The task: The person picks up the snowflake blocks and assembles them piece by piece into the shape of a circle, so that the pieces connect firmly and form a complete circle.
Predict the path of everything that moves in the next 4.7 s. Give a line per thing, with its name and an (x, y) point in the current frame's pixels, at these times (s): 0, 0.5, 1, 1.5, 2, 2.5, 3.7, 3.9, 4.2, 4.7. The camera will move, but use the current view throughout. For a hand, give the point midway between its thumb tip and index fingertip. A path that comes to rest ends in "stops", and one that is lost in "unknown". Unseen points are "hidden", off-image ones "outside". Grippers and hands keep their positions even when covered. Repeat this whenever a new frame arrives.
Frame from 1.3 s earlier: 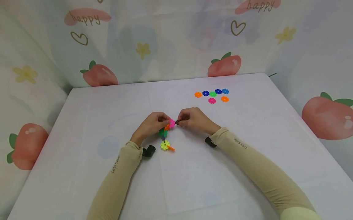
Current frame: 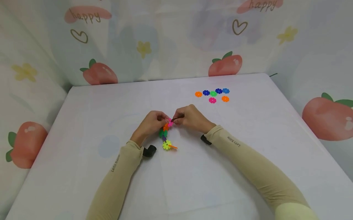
dark blue snowflake block: (206, 93) (206, 93) (206, 93) (206, 93) (207, 93) (207, 95) (185, 117) (182, 119) (181, 122) (179, 123)
right hand: (180, 122) (183, 117) (195, 100) (209, 91) (213, 93) (214, 93) (192, 115) (188, 118) (187, 120) (185, 122)

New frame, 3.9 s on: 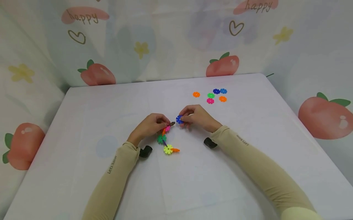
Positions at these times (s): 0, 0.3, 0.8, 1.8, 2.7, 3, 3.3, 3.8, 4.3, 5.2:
multicolored snowflake block chain: (162, 139) (162, 140) (161, 139) (158, 141) (155, 151) (155, 153) stops
brown snowflake block: (173, 123) (173, 125) (171, 125) (166, 126) (155, 132) (153, 135) stops
dark blue snowflake block: (180, 119) (178, 122) (177, 123) (171, 122) (160, 127) (158, 130) stops
orange snowflake block: (223, 99) (223, 99) (223, 99) (223, 99) (223, 99) (222, 98) (223, 99) (206, 104) (182, 117) (164, 129)
left hand: (175, 125) (175, 125) (175, 124) (171, 125) (164, 129) stops
right hand: (186, 118) (185, 120) (183, 122) (198, 103) (230, 98) (229, 99) (231, 98) (212, 103) (190, 116) (172, 130)

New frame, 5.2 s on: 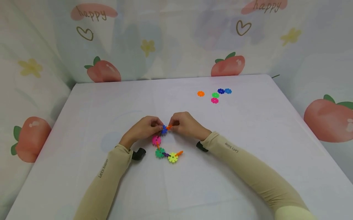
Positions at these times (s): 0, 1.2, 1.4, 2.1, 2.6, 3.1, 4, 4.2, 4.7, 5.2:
light blue snowflake block: (228, 91) (228, 91) (228, 91) (228, 91) (229, 92) (231, 95) (200, 110) (190, 115) (177, 123) (173, 126)
right hand: (176, 128) (194, 101) (202, 96) (229, 89) (234, 93) (236, 96) (205, 109) (195, 114) (182, 122) (179, 125)

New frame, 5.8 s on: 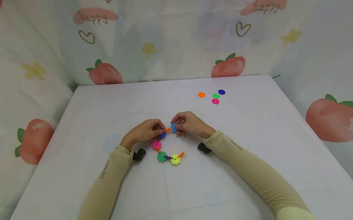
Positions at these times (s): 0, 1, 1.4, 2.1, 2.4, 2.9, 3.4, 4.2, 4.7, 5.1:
multicolored snowflake block chain: (162, 156) (166, 160) (168, 160) stops
brown snowflake block: (159, 138) (159, 142) (157, 145) stops
dark blue snowflake block: (163, 134) (161, 137) (157, 139) stops
orange snowflake block: (168, 130) (165, 131) (161, 133) stops
light blue snowflake block: (174, 127) (169, 128) (165, 130) stops
light green snowflake block: (216, 96) (216, 96) (216, 96) (216, 96) (216, 95) (216, 95) (217, 95) (203, 105) (184, 120) (174, 127)
right hand: (180, 126) (176, 125) (173, 126) (205, 96) (215, 93) (222, 95) (225, 95) (209, 104) (191, 119) (182, 128)

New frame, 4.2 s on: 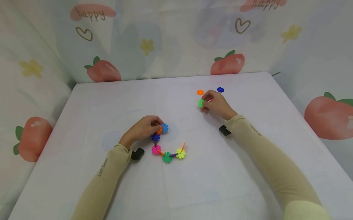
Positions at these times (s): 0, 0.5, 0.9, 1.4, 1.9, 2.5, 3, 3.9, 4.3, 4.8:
light green snowflake block: (201, 103) (182, 118) (173, 125) (168, 126) stops
pink snowflake block: (214, 99) (214, 99) (214, 99) (214, 99) (214, 99) (214, 99) (214, 99) (213, 100) (208, 102) (193, 113)
right hand: (208, 102) (189, 117) (181, 126) (177, 127) (175, 126) (205, 97) (222, 96) (222, 100) (216, 102) (200, 112)

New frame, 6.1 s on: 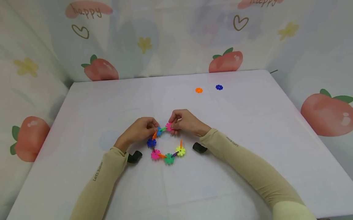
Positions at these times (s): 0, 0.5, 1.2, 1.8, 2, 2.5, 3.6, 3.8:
orange snowflake block: (199, 90) (199, 90) (199, 90) (198, 90) (198, 91) (193, 101) (175, 124) (174, 125)
left hand: (165, 129) (165, 129) (168, 124) (175, 130) stops
right hand: (177, 125) (177, 121) (202, 91) (206, 91) (206, 92) (200, 101) (183, 126) (182, 127)

